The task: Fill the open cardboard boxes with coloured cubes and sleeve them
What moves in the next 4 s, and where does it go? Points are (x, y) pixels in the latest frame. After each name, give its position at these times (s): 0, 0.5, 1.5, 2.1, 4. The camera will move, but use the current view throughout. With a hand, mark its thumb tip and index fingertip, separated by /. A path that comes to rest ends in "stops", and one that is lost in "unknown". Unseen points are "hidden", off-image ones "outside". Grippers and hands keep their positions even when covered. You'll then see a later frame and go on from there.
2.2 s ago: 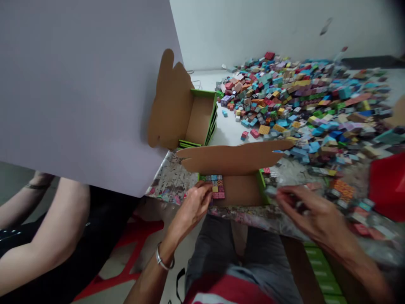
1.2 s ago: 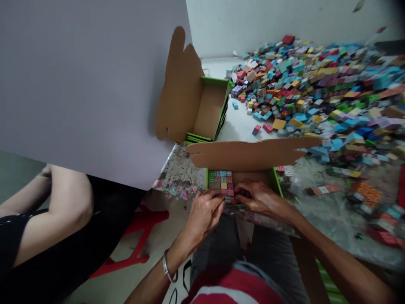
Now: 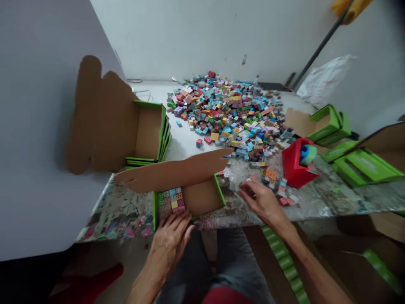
strip of pink, brown and grey cubes: (249, 181) (251, 179) (188, 200) stops
small red cube piece: hidden hidden (261, 197) (259, 194) (186, 208)
left hand: (191, 227)/(194, 216) (184, 224)/(187, 210) (185, 222)/(186, 208) (186, 210)/(188, 199) (181, 208)/(190, 196)
right hand: (242, 192)/(239, 190) (238, 186)/(245, 170) (191, 209)/(184, 198) (254, 195)/(253, 190) (202, 197)/(193, 188)

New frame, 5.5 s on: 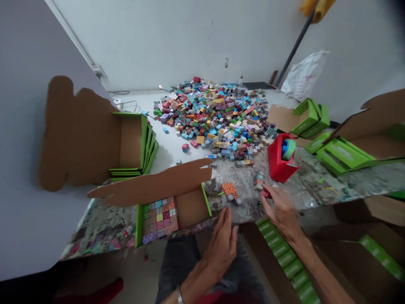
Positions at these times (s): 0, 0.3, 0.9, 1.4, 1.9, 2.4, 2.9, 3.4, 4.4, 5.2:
cluster of orange patterned cubes: (230, 191) (232, 190) (225, 185) (174, 206) (179, 203) (182, 199) stops
cluster of teal, white and red cubes: (260, 180) (260, 180) (260, 180) (260, 180) (260, 180) (260, 180) (259, 176) (258, 173) (199, 194) (197, 193)
cluster of pink and white cubes: (266, 193) (266, 193) (266, 193) (266, 193) (266, 193) (266, 193) (266, 193) (266, 193) (266, 193) (261, 183)
left hand: (235, 229)/(231, 209) (231, 224)/(229, 205) (218, 242)/(224, 220) (177, 231)/(174, 214) (177, 231)/(174, 216) (176, 232)/(174, 216) (197, 218)/(193, 200) (201, 218)/(195, 199) stops
right hand: (259, 198)/(258, 187) (236, 207)/(236, 194) (227, 191)/(230, 183) (184, 209)/(185, 200) (194, 205)/(190, 196) (198, 198)/(198, 196) (245, 185)/(243, 178) (255, 176)/(256, 170) (198, 200)/(197, 189) (264, 188)/(263, 180)

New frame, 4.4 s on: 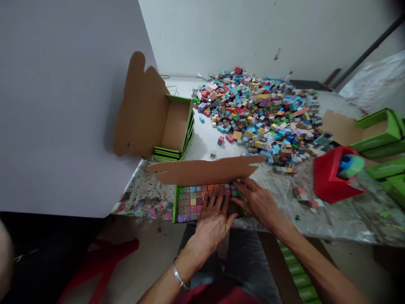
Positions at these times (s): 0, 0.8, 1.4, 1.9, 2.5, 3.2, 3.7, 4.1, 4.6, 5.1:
cluster of pink and white cubes: (308, 198) (305, 196) (304, 194) (303, 193) (215, 206) (219, 201) stops
cluster of grey, yellow and blue cubes: hidden hidden hidden hidden hidden (284, 158) (281, 203) (288, 197) (285, 203) (275, 206)
left hand: (236, 214)/(230, 195) (235, 212)/(232, 194) (236, 213)/(232, 195) (232, 213)/(228, 195) (211, 224)/(208, 208) (225, 226)/(227, 208) (257, 238)/(264, 220) (285, 195)/(277, 180) (274, 216)/(273, 198) (270, 212)/(266, 195)
right hand: (236, 195)/(234, 184) (310, 202)/(308, 193) (294, 198)/(300, 184) (304, 197)/(302, 191) (221, 210)/(215, 198) (276, 162)/(291, 153) (272, 208)/(282, 184) (290, 208)/(290, 189) (287, 215)/(287, 193) (282, 210)/(277, 209)

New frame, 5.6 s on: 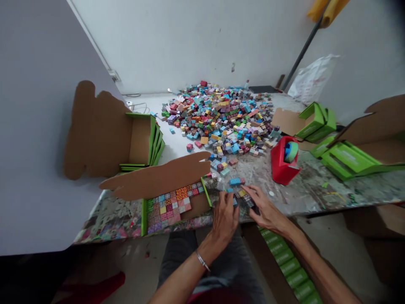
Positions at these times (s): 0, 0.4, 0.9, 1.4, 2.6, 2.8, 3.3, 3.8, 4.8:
cluster of grey, yellow and blue cubes: (246, 199) (242, 200) (242, 205) (240, 206) (243, 205) (243, 205) (244, 205) (244, 204) (242, 202)
left hand: (236, 207)/(236, 193) (236, 209)/(238, 193) (231, 213)/(238, 197) (234, 215)/(239, 201) (237, 212)/(243, 197) (240, 212)/(244, 201) (239, 213)/(243, 204) (241, 213)/(243, 203) (232, 211)/(236, 198)
right hand: (252, 208)/(242, 188) (243, 208)/(237, 191) (241, 212)/(234, 193) (242, 210)/(234, 194) (249, 212)/(239, 196) (248, 211)/(239, 196) (247, 211)/(240, 196) (244, 210)/(239, 199) (251, 207)/(244, 195)

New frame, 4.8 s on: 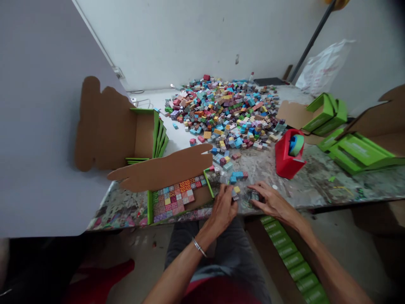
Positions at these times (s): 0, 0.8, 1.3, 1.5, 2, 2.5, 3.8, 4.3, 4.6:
cluster of grey, yellow and blue cubes: (244, 194) (239, 185) (239, 183) (239, 192) (243, 199) (242, 201) (203, 190) stops
left hand: (234, 203)/(238, 191) (235, 196)/(235, 180) (234, 196)/(236, 179) (236, 204)/(238, 184) (236, 209)/(241, 195) (240, 209)/(244, 197) (194, 202)/(198, 186) (191, 203)/(197, 192) (194, 200)/(197, 194)
right hand: (253, 199)/(246, 188) (241, 190)/(235, 175) (241, 189)/(235, 174) (243, 195)/(233, 184) (246, 208)/(238, 189) (246, 205)/(237, 193) (208, 195)/(197, 186) (206, 195)/(198, 183) (207, 193)/(206, 194)

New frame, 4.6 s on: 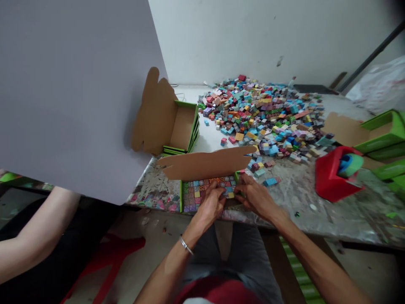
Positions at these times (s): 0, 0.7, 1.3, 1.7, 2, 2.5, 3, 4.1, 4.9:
short row of blue and red cubes: (271, 182) (271, 181) (223, 200) (217, 204) (223, 203) hidden hidden hidden hidden
small grey-green cube block: (260, 172) (260, 172) (260, 172) (260, 172) (260, 172) (260, 173) (237, 197) (232, 200) hidden
left hand: (223, 199)/(228, 194) (224, 210)/(229, 200) (207, 214)/(211, 206) (209, 214)/(213, 205) (216, 213)/(219, 203) (226, 214)/(235, 204) (225, 213)/(234, 205) (226, 212)/(232, 207) (224, 213)/(230, 209)
right hand: (238, 195)/(237, 195) (265, 186)/(270, 175) (218, 202)/(227, 194) (224, 202)/(222, 201) (235, 198)/(234, 195) (258, 177)/(261, 170) (237, 201)/(237, 192) (233, 200)/(231, 202) (234, 204)/(230, 204)

